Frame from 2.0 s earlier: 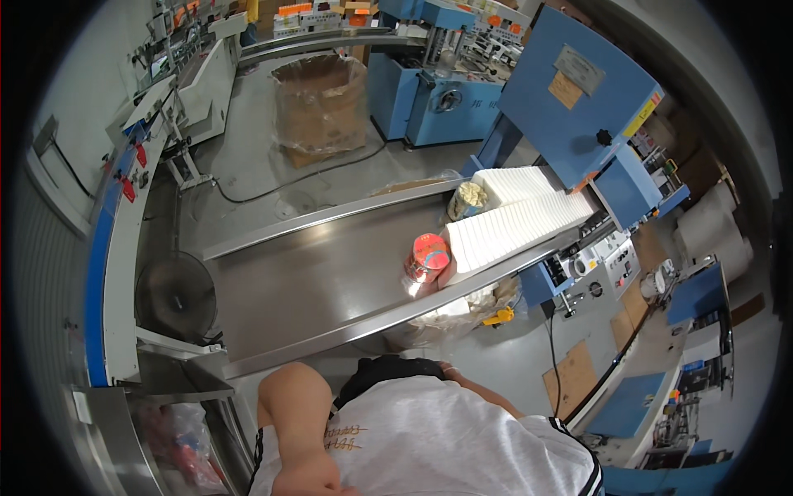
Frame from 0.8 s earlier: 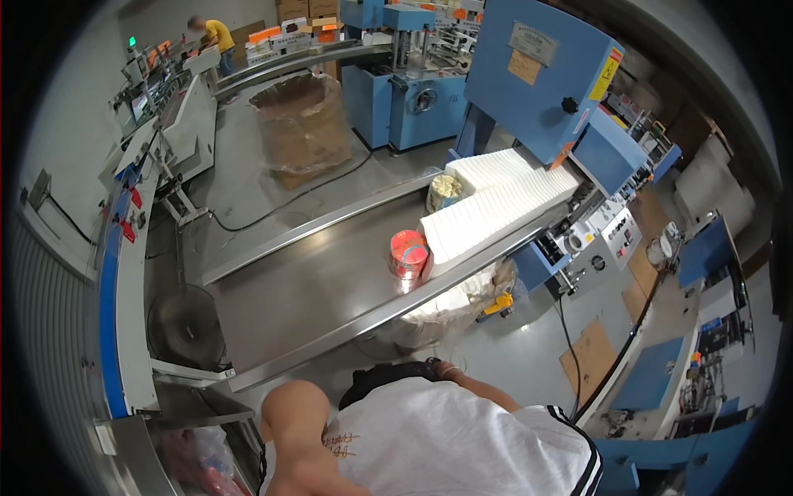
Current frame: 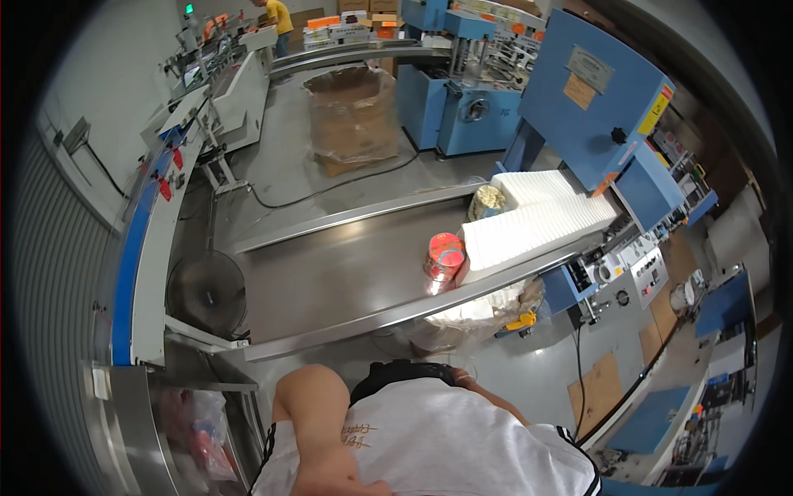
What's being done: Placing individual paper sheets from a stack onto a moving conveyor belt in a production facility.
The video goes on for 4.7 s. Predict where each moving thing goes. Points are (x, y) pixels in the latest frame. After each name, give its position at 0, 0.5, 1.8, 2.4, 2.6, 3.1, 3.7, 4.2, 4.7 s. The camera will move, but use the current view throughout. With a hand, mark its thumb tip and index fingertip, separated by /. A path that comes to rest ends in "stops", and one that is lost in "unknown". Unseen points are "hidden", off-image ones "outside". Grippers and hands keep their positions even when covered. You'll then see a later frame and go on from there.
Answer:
red tin can: (444, 257) (444, 257) (444, 257) (444, 257) (444, 257) (444, 257) (444, 257) (438, 241) (418, 225)
left hand: outside outside outside outside outside outside (440, 320)/(440, 315) (438, 277)/(440, 238) (450, 287)/(440, 260)
right hand: (443, 377)/(445, 379) (444, 378)/(444, 377) (442, 379)/(444, 382) (440, 379)/(441, 380) (445, 380)/(447, 381) (459, 374)/(460, 372) (469, 345)/(468, 350) (446, 274)/(445, 259) (457, 277)/(457, 260)

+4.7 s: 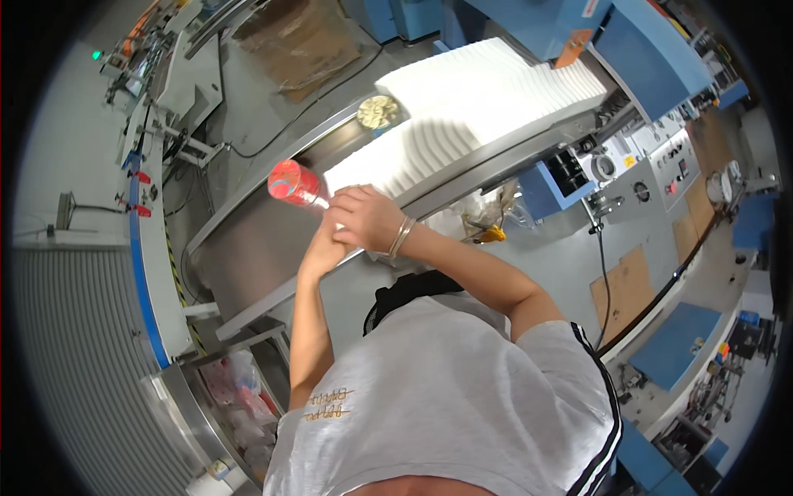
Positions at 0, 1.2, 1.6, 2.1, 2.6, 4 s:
long stack of white napkins: (440, 151) (439, 145) (447, 137) (435, 148) (434, 145) (297, 222)
red tin can: (295, 185) (295, 185) (295, 185) (295, 185) (295, 185) (277, 186)
left hand: (354, 234)/(340, 204) (364, 223)/(323, 202) (367, 217)/(326, 197) (329, 204)/(333, 193) (364, 186)/(348, 174) (246, 271)/(238, 262)
right hand: (340, 234)/(333, 215) (537, 130)/(546, 110) (539, 121)/(541, 110) (511, 112)/(532, 111) (514, 117)/(546, 103) (277, 193)/(285, 162)

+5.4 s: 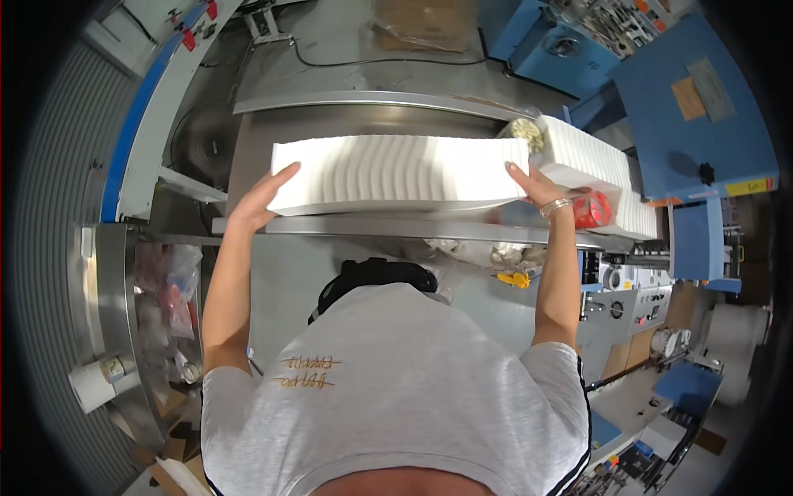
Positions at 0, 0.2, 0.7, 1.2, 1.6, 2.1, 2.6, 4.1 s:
long stack of white napkins: (399, 172) (393, 175) (393, 172) (292, 146) (132, 265) (115, 317) (115, 323) (109, 296)
left hand: (294, 166)/(295, 167) (300, 168)/(299, 169) (323, 168)/(314, 151) (218, 187)/(208, 162) (112, 316)/(108, 299) (114, 359)/(123, 351) (117, 350)/(137, 352) (103, 216)/(101, 215)
right hand: (508, 163)/(509, 163) (505, 178)/(513, 175) (470, 182)/(477, 172) (399, 126)/(408, 98) (162, 202)/(169, 170) (97, 264)/(111, 252) (89, 299)/(89, 291) (115, 225)/(106, 231)

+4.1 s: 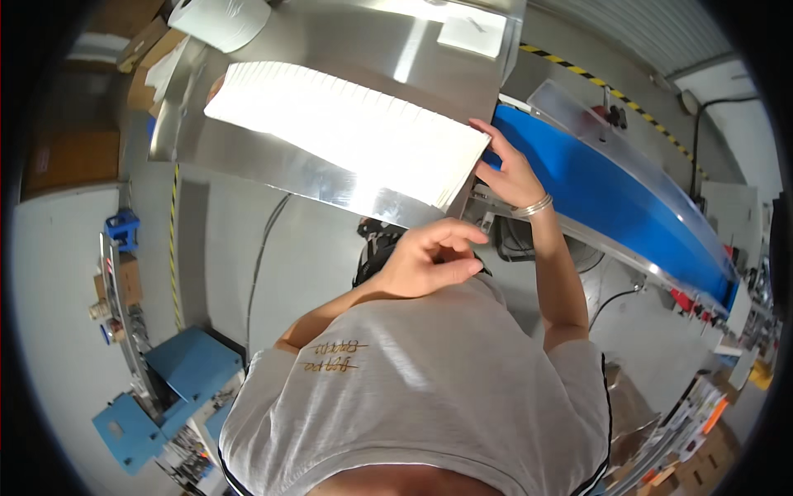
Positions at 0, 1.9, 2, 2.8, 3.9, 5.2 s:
long stack of white napkins: (344, 128) (334, 112) (335, 111) (323, 110) (315, 111) (303, 107)
small bundle of white napkins: hidden (503, 162) (504, 162) (721, 281) stops
small bundle of white napkins: hidden hidden hidden (481, 165) (558, 163) (710, 256)
left hand: (471, 256)/(481, 229) (428, 172)/(439, 154) (428, 171)/(438, 151) (414, 167)/(422, 137) (391, 155)/(402, 136) (365, 146)/(371, 120)
right hand: (474, 162)/(474, 123) (474, 164)/(476, 135) (475, 164)/(476, 137) (472, 158)/(475, 135) (563, 151)/(590, 149) (491, 135)/(496, 133)

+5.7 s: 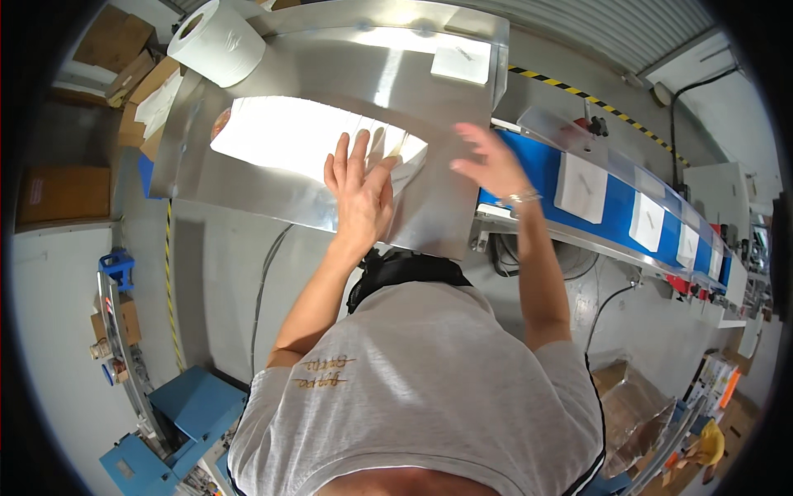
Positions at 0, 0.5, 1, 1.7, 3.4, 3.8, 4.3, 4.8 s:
long stack of white napkins: (315, 138) (308, 133) (311, 136) (301, 136) (291, 134) (285, 130) (287, 132) (279, 128)
small bundle of white napkins: hidden (418, 171) (571, 177) (636, 211) (636, 211) hidden hidden hidden
small bundle of white napkins: hidden hidden hidden (522, 166) (681, 240) stops
small bundle of white napkins: hidden hidden hidden hidden (521, 165) (639, 216) stops
small bundle of white napkins: hidden hidden hidden hidden hidden (286, 138) (514, 161) (683, 244)
left hand: (379, 179)/(392, 161) (389, 183)/(393, 163) (372, 170)/(382, 150) (362, 169)/(373, 150) (342, 160)/(349, 138) (352, 163)/(362, 141) (336, 155)/(344, 136) (339, 154)/(340, 130)
right hand: (462, 164)/(465, 129) (436, 178)/(433, 151) (566, 165)/(588, 161) (542, 159)/(547, 165) (545, 156)/(558, 157) (393, 154)/(392, 124) (544, 155)/(557, 157) (397, 151)/(395, 133)

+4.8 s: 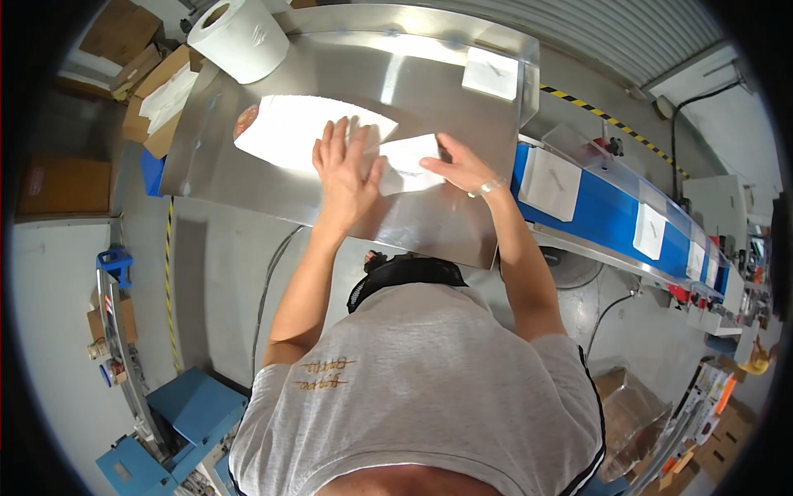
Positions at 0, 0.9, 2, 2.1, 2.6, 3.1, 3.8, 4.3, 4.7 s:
long stack of white napkins: (310, 131) (313, 134) (305, 130) (304, 130) (301, 133) (296, 129) (290, 130) (296, 131) (287, 131)
small bundle of white napkins: (410, 164) (673, 245) (673, 245) (673, 245) (673, 245) (673, 245) hidden hidden hidden
small bundle of white napkins: hidden (388, 148) (615, 215) (615, 215) (615, 215) (615, 215) (615, 215) (615, 215) hidden
small bundle of white napkins: hidden hidden (364, 145) (372, 147) (538, 180) (655, 222) stops
small bundle of white napkins: hidden hidden hidden hidden hidden (364, 139) (617, 198) stops
small bundle of white napkins: hidden hidden hidden hidden hidden hidden (354, 138) (514, 168) (588, 194)
left hand: (370, 162)/(373, 137) (358, 161)/(371, 143) (358, 159)/(365, 138) (354, 154)/(356, 127) (339, 153)/(348, 135) (333, 147)/(332, 121) (334, 151)/(345, 135) (317, 145)/(325, 125) (325, 149)/(337, 134)
right hand: (426, 161)/(423, 143) (485, 166)/(494, 138) (398, 156)/(395, 128) (400, 154)/(401, 133) (546, 164)/(564, 158) (415, 144)/(418, 133) (385, 147)/(384, 118) (535, 161)/(540, 163) (406, 146)/(406, 119)

